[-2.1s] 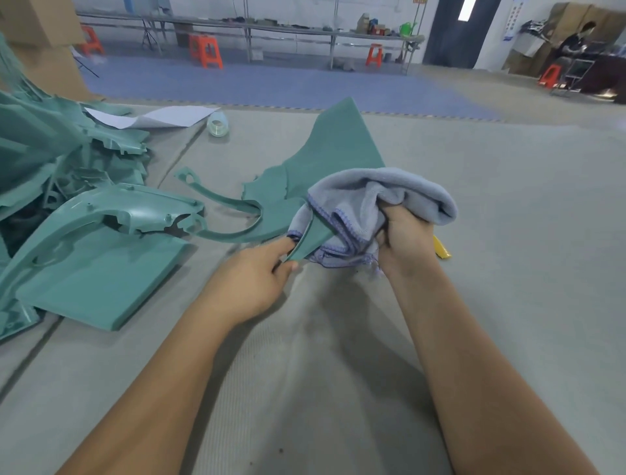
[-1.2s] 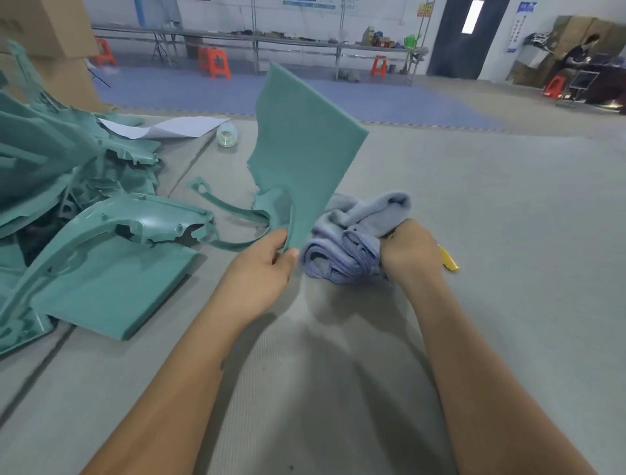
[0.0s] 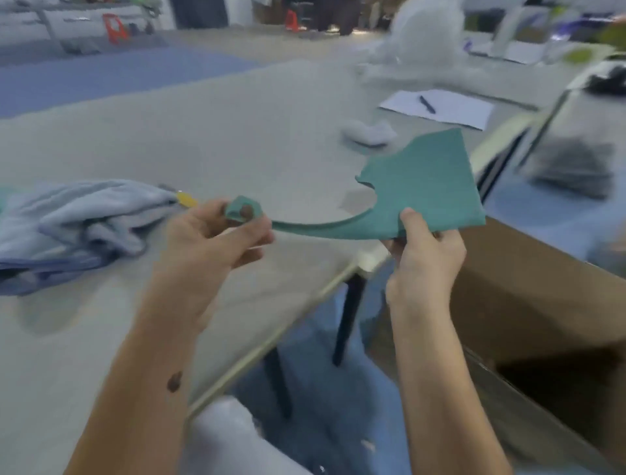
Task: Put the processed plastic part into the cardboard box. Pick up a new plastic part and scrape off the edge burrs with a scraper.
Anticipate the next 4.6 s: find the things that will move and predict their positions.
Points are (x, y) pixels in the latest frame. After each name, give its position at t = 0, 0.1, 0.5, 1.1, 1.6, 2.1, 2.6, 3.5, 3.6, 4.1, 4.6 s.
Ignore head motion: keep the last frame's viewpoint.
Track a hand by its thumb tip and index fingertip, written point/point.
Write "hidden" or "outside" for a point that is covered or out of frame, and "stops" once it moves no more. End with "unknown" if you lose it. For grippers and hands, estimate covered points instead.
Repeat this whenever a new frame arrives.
teal plastic part with curved arm: (416, 196) (482, 223) (575, 335) (477, 342) (477, 342) (477, 342) hidden hidden hidden hidden hidden
blue-grey towel: (73, 230) (73, 230) (73, 230) (73, 230) (73, 230) (73, 230) (73, 230) (73, 204) (76, 198) (116, 155) (108, 161)
open cardboard box: (528, 333) (528, 333) (528, 333) (530, 334) (510, 397) (520, 432) (520, 432) hidden hidden hidden hidden
left hand: (267, 219)/(262, 213) (365, 216)/(355, 213) (493, 286)/(492, 292) (436, 331)/(427, 320) (375, 375)/(383, 377) (388, 335)/(383, 351) outside outside outside outside outside
right hand: (402, 211)/(412, 200) (467, 236)/(483, 229) (574, 348)/(583, 341) (465, 376)/(455, 355) (437, 444)/(425, 417) (406, 325)/(404, 334) outside (24, 258)/(27, 221) (27, 246)/(24, 220) (66, 190)/(75, 157) (143, 152)/(180, 133)

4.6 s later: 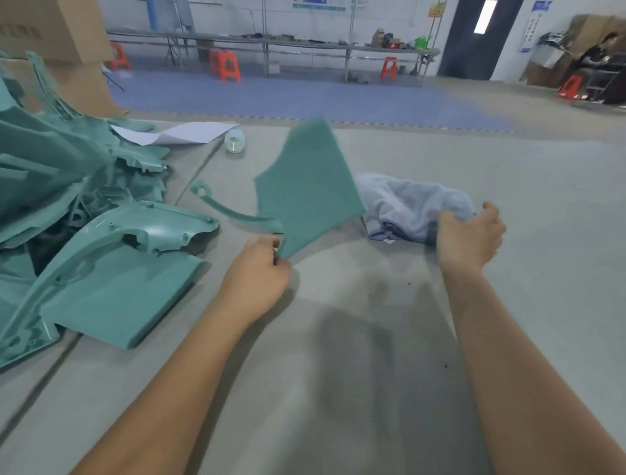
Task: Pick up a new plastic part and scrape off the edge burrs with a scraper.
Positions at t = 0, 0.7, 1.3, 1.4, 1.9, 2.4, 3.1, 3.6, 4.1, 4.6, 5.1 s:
blue-grey towel: (411, 208) (374, 198) stops
teal plastic part with curved arm: (305, 196) (275, 173) (260, 218) (259, 219) (254, 222) (256, 218) (251, 220) (268, 229) (282, 218) (297, 206) (306, 205)
yellow-handled scraper knife: hidden (450, 214) (461, 222) (465, 222) (341, 234) (332, 243) (339, 243) (315, 263) (321, 259) (312, 270) (310, 265)
left hand: (278, 259)/(290, 255) (271, 211)/(274, 228) (277, 244)/(283, 263) (282, 242)/(284, 261) (269, 244)/(278, 256) (270, 250)/(282, 254) (270, 253)/(284, 262) (269, 256)/(272, 262) (276, 260)/(286, 275) (274, 257)/(280, 278) (276, 257)/(272, 281)
right hand: (447, 214)/(486, 209) (463, 227)/(460, 209) (464, 223)/(474, 228) (463, 231)/(477, 236) (334, 245)/(341, 246) (330, 246)/(326, 257) (336, 242)/(330, 252) (310, 256)/(307, 275) (320, 252)/(319, 276) (313, 258)/(315, 285) (309, 254)/(315, 281)

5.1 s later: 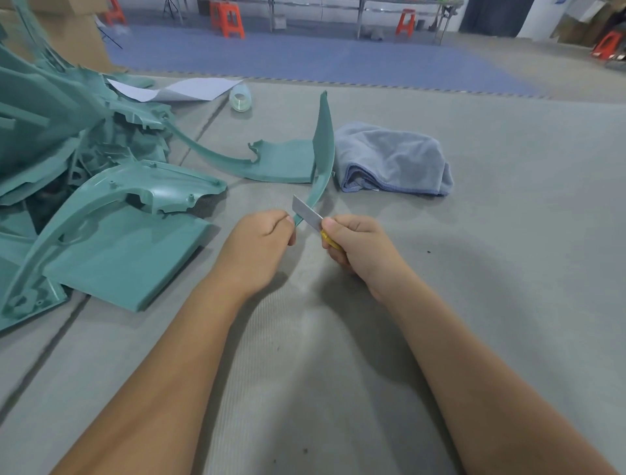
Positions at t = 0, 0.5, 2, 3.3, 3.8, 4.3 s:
teal plastic part with curved arm: (324, 162) (338, 171) (329, 213) (318, 212) (323, 204) (341, 217)
yellow-handled scraper knife: (324, 230) (366, 208) (352, 201) (352, 209) (349, 220) (384, 195)
left hand: (288, 221)/(285, 246) (292, 230)/(281, 254) (331, 237)/(326, 270) (323, 219)/(329, 249) (328, 217)/(335, 239) (343, 242)/(344, 265)
right hand: (324, 219)/(330, 247) (365, 197)/(367, 220) (357, 189)/(354, 214) (349, 204)/(364, 225) (348, 212)/(364, 234) (384, 185)/(395, 206)

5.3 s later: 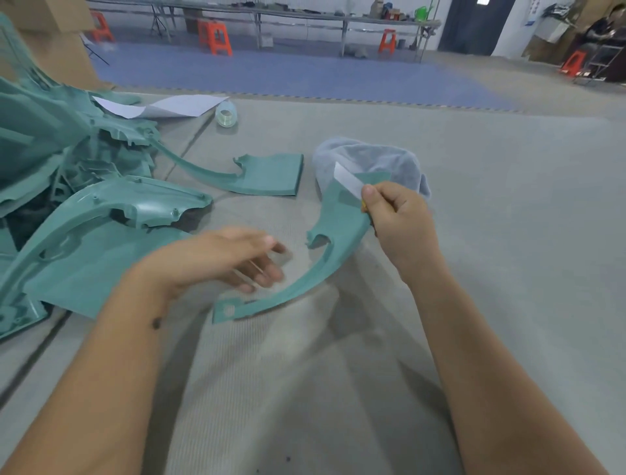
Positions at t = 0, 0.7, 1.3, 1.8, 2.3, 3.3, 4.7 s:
teal plastic part with curved arm: (340, 223) (313, 196) (331, 207) (324, 203) (321, 202) (326, 200) (328, 198)
yellow-handled scraper knife: (363, 198) (360, 202) (344, 237) (341, 233) (338, 227) (339, 223) (342, 218)
left hand: (276, 239)/(289, 253) (296, 229)/(280, 237) (324, 249)/(288, 273) (319, 242)/(298, 273) (317, 238)/(286, 269) (319, 244)/(285, 270) (319, 247)/(289, 274)
right hand: (365, 188)/(370, 217) (362, 193)/(350, 206) (341, 231)/(349, 253) (340, 223)/(343, 242) (338, 218)/(343, 237) (338, 211)/(341, 233) (343, 206)/(343, 225)

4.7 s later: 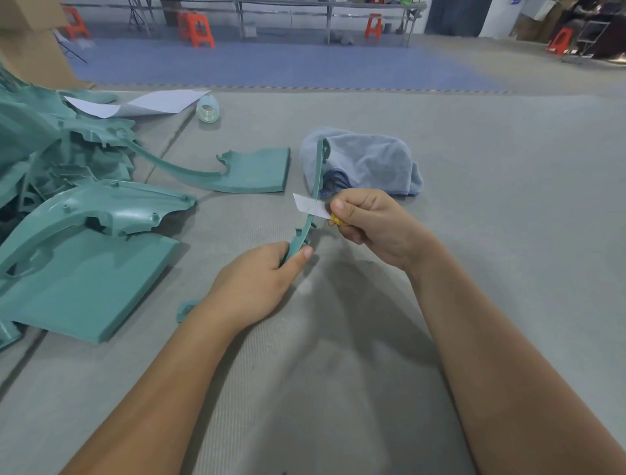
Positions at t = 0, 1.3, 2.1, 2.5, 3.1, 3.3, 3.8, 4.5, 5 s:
teal plastic part with curved arm: (316, 194) (321, 206) (315, 203) (308, 197) (311, 207) (311, 200) (320, 203) (300, 189) (298, 192)
yellow-handled scraper knife: (332, 214) (344, 192) (322, 187) (318, 243) (338, 221) (316, 236) (373, 171) (354, 184) (326, 200)
left hand: (309, 246)/(279, 275) (312, 252)/(283, 278) (310, 240)/(276, 271) (296, 242)/(286, 265) (296, 247)/(279, 270) (296, 246)/(280, 271) (303, 246)/(276, 272) (279, 230)/(278, 245) (278, 229)/(278, 245)
right hand: (332, 201)/(333, 222) (347, 180)/(347, 202) (319, 196)/(339, 212) (316, 230)/(320, 256) (339, 215)/(337, 236) (314, 226)/(316, 252) (373, 159)/(361, 173) (349, 176)/(346, 185) (324, 190)/(322, 210)

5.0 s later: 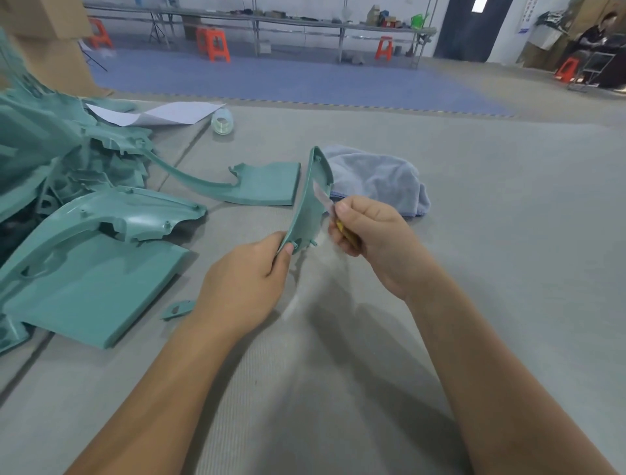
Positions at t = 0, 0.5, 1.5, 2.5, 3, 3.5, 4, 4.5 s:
teal plastic part with curved arm: (309, 208) (314, 199) (314, 219) (317, 218) (316, 224) (314, 217) (324, 220) (323, 217)
yellow-handled scraper knife: (336, 217) (322, 223) (332, 212) (351, 180) (330, 218) (329, 207) (374, 159) (374, 180)
left hand: (288, 243)/(286, 259) (291, 243)/(290, 263) (292, 250)/(302, 239) (294, 254)/(302, 240) (294, 256)/(303, 240) (289, 251)/(297, 252) (299, 259)/(310, 241) (295, 255)/(303, 240)
right hand: (335, 207)/(332, 227) (321, 212)/(323, 231) (332, 201)/(336, 221) (356, 168)/(353, 189) (327, 206)/(335, 227) (327, 191)/(332, 210) (380, 144)/(378, 167) (376, 148)/(371, 184)

